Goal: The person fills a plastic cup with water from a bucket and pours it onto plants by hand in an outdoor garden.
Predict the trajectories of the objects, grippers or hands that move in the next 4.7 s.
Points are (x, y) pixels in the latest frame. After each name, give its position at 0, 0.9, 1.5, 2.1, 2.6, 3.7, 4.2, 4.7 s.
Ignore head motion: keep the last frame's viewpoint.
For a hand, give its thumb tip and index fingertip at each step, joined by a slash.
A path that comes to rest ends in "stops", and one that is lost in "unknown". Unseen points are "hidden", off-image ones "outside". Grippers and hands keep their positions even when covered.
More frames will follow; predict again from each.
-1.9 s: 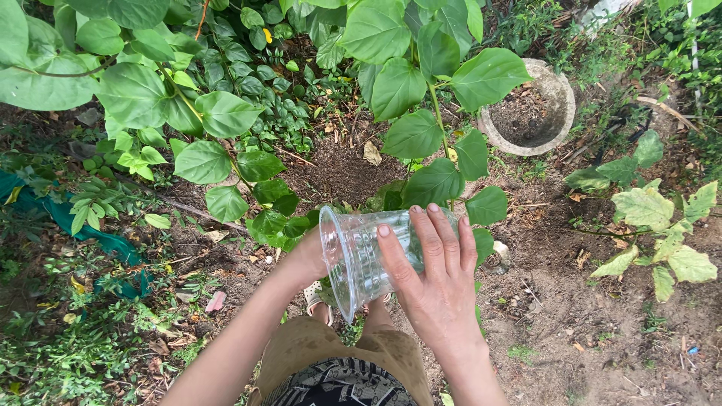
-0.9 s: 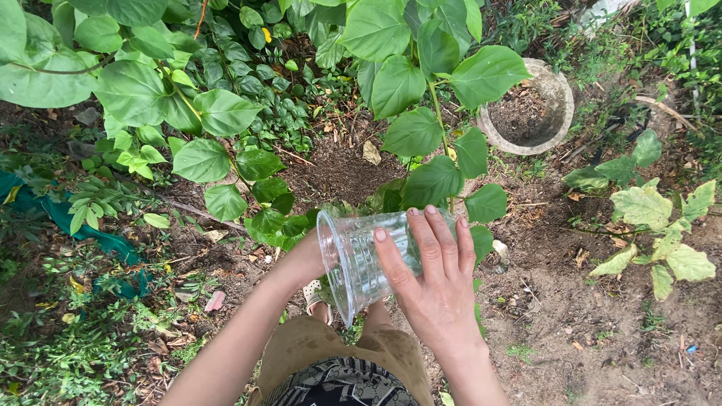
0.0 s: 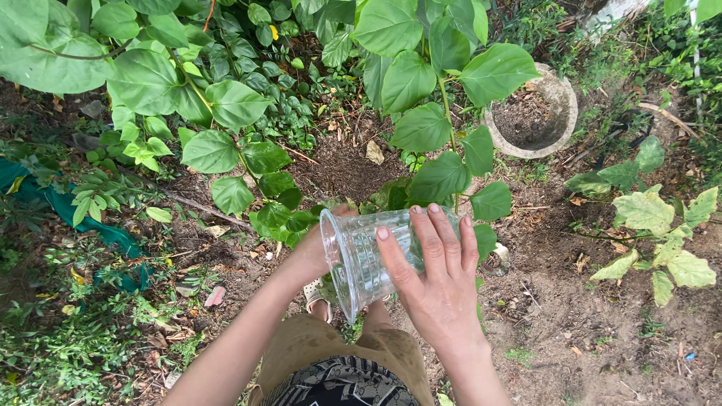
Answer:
clear plastic cup: (385, 254) (384, 255) (384, 254) (381, 249) (382, 245) (316, 234) (319, 227) (320, 224)
left hand: (363, 244)/(360, 215) (360, 252)/(363, 228) (365, 247)/(371, 225) (364, 249)/(372, 223) (367, 257)/(362, 200) (297, 264)/(345, 229) (304, 259)/(353, 232) (305, 257)/(358, 232)
right hand: (405, 265)/(381, 231) (406, 265)/(379, 234) (402, 265)/(378, 233) (397, 259)/(375, 229) (398, 255)/(378, 225) (361, 246)/(357, 226) (373, 249)/(369, 242) (372, 223)/(354, 214)

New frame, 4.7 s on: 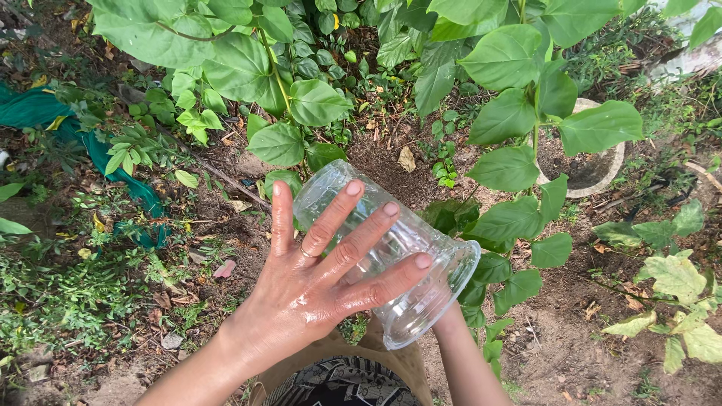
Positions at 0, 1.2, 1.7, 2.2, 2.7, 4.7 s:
clear plastic cup: (384, 246) (400, 261) (406, 261) (405, 258) (409, 261) (379, 247)
left hand: (358, 274)/(426, 266) (372, 281)/(446, 283) (381, 287)/(453, 288) (382, 284)/(450, 284) (388, 289)/(454, 288) (351, 263)/(419, 269)
right hand: (410, 240)/(392, 227) (413, 243)/(395, 228) (416, 245)/(398, 229) (418, 243)/(400, 227) (420, 243)/(402, 226) (390, 280)/(391, 237)

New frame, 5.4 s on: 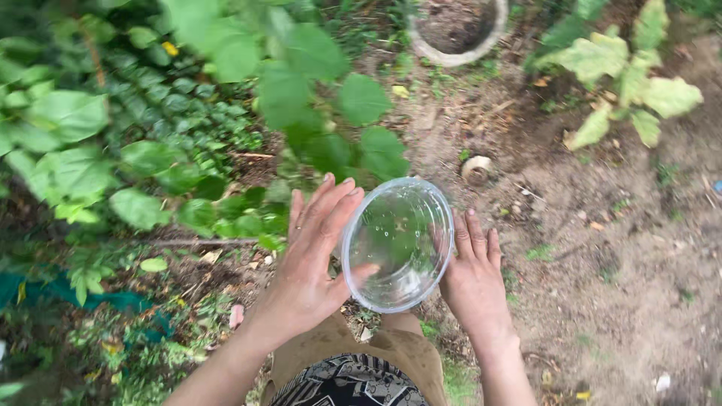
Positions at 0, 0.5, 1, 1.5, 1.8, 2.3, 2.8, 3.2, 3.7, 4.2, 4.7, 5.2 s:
clear plastic cup: (389, 244) (575, 300) (721, 340) outside outside outside outside outside outside outside outside outside
left hand: (373, 271)/(356, 197) (546, 325)/(585, 250) (691, 359)/outside outside outside outside outside outside outside outside outside outside
right hand: (446, 266)/(436, 224) (553, 329)/(581, 306) (643, 391)/(678, 380) outside outside outside outside outside outside outside outside outside

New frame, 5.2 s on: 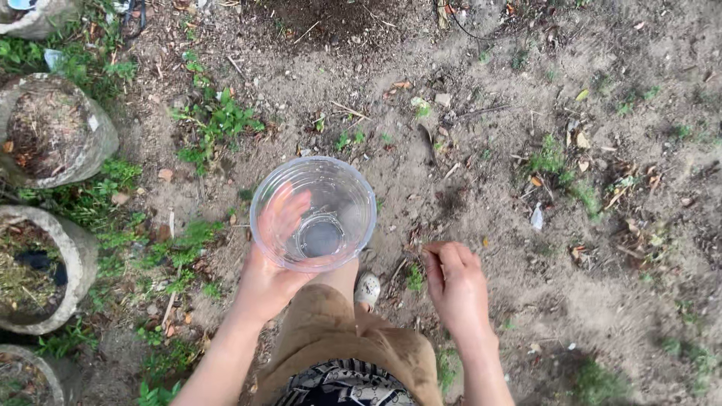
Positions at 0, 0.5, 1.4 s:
clear plastic cup: (315, 219) outside outside
left hand: (330, 267)/(287, 188) outside outside
right hand: (429, 256)/(430, 249) (457, 42)/(461, 44) outside

